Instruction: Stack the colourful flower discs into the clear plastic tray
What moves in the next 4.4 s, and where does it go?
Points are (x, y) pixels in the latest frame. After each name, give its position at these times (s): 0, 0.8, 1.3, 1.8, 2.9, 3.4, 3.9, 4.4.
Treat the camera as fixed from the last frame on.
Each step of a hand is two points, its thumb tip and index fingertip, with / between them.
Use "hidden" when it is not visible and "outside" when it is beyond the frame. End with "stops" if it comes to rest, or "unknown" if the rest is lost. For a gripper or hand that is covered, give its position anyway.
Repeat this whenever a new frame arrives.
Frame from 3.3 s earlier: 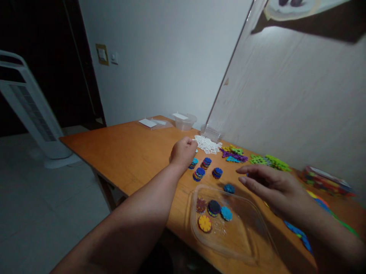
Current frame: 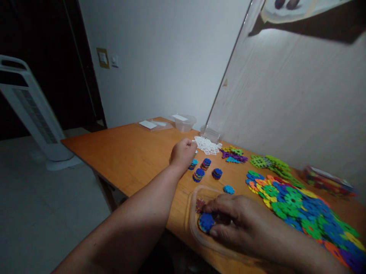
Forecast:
light blue flower disc: (228, 189) (228, 189) (229, 187) (234, 185) (204, 222) (204, 222) (204, 222) hidden
brown flower disc: hidden hidden hidden hidden (229, 187) (238, 181) (209, 220) (204, 222)
right hand: (218, 230)/(203, 222) (231, 194)/(229, 188) (231, 193)/(230, 189) (235, 194)/(231, 185) (231, 194)/(229, 189) (236, 187)/(233, 182) (218, 229)/(206, 225) (236, 183)/(235, 181)

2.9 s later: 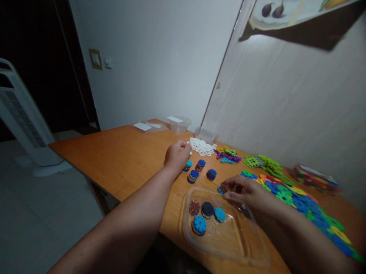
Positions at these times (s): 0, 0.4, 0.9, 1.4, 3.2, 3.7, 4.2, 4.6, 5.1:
brown flower disc: (224, 187) (232, 181) (204, 222) (199, 224) hidden hidden hidden hidden hidden
black flower disc: hidden hidden hidden hidden (223, 190) (224, 187) (201, 220) (199, 223) (199, 223)
right hand: (226, 194)/(223, 190) (229, 187)/(227, 183) (212, 231)/(200, 227) (230, 184)/(229, 182) (227, 186)/(227, 182) (227, 190)/(225, 187) (211, 230)/(199, 222) (216, 226)/(217, 232) (212, 225)/(218, 237)

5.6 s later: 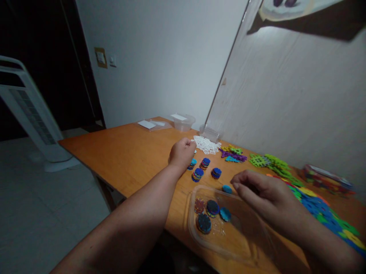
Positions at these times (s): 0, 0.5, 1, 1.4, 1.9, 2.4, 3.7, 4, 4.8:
light blue flower disc: (227, 189) (227, 189) (237, 179) (229, 215) (225, 211) (225, 210) (225, 210) hidden hidden
light blue flower disc: hidden hidden (227, 188) (227, 188) (227, 188) (227, 188) (238, 195) (230, 213) (224, 207)
right hand: (236, 187)/(235, 194) (229, 194)/(227, 187) (240, 185)/(235, 178) (241, 222)/(242, 227) (241, 217)/(243, 224) (243, 227)/(248, 240) (242, 202)/(234, 192) (240, 220)/(234, 221) (243, 218)/(247, 231)

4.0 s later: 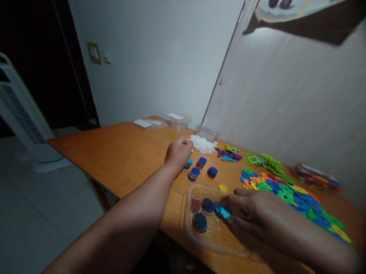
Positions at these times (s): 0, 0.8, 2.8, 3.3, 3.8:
light blue flower disc: (225, 212) (220, 206) hidden hidden hidden
brown flower disc: hidden hidden (224, 187) (224, 187) (239, 178)
right hand: (236, 218)/(230, 220) (239, 217)/(242, 229) (238, 185)/(236, 185) (223, 192)/(228, 191) (235, 177)/(239, 180)

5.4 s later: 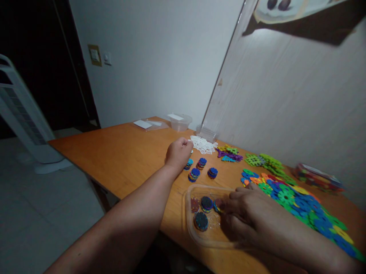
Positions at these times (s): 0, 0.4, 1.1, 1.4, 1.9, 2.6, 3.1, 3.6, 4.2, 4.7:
clear plastic tray: (222, 218) (222, 218) (222, 218) (222, 226) (225, 232) (229, 215) (227, 215) stops
brown flower disc: (219, 204) (263, 241) stops
left hand: (191, 143)/(189, 150) (191, 143)/(189, 149) (189, 141)/(186, 148) (189, 142)/(186, 149) (187, 142)/(184, 149) (187, 142)/(183, 148) (190, 142)/(186, 149) (221, 173)/(223, 175) (218, 198)/(219, 192) (223, 200)/(220, 195)
right hand: (231, 217)/(234, 228) (242, 195)/(240, 201) (237, 195)/(228, 185) (236, 202)/(236, 208) (241, 212)/(235, 215) (251, 205)/(244, 188) (253, 193)/(243, 182) (244, 186)/(234, 193) (239, 188)/(229, 189) (236, 189)/(227, 188)

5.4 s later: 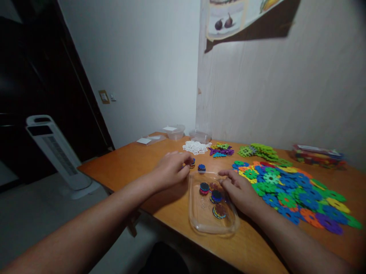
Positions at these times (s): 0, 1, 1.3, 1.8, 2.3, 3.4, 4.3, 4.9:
dark blue flower disc: hidden (184, 170) (184, 170) (183, 169) (183, 169) (206, 198) stops
left hand: (187, 168)/(192, 166) (186, 174)/(183, 172) (185, 174)/(183, 173) (186, 175)/(185, 174) (185, 175)/(184, 173) (203, 201)/(208, 198) (186, 175)/(180, 173) (188, 169)/(190, 166)
right hand: (221, 181)/(217, 176) (226, 171)/(226, 176) (226, 172)/(226, 176) (225, 172)/(224, 178) (224, 171)/(225, 179) (223, 172)/(225, 184) stops

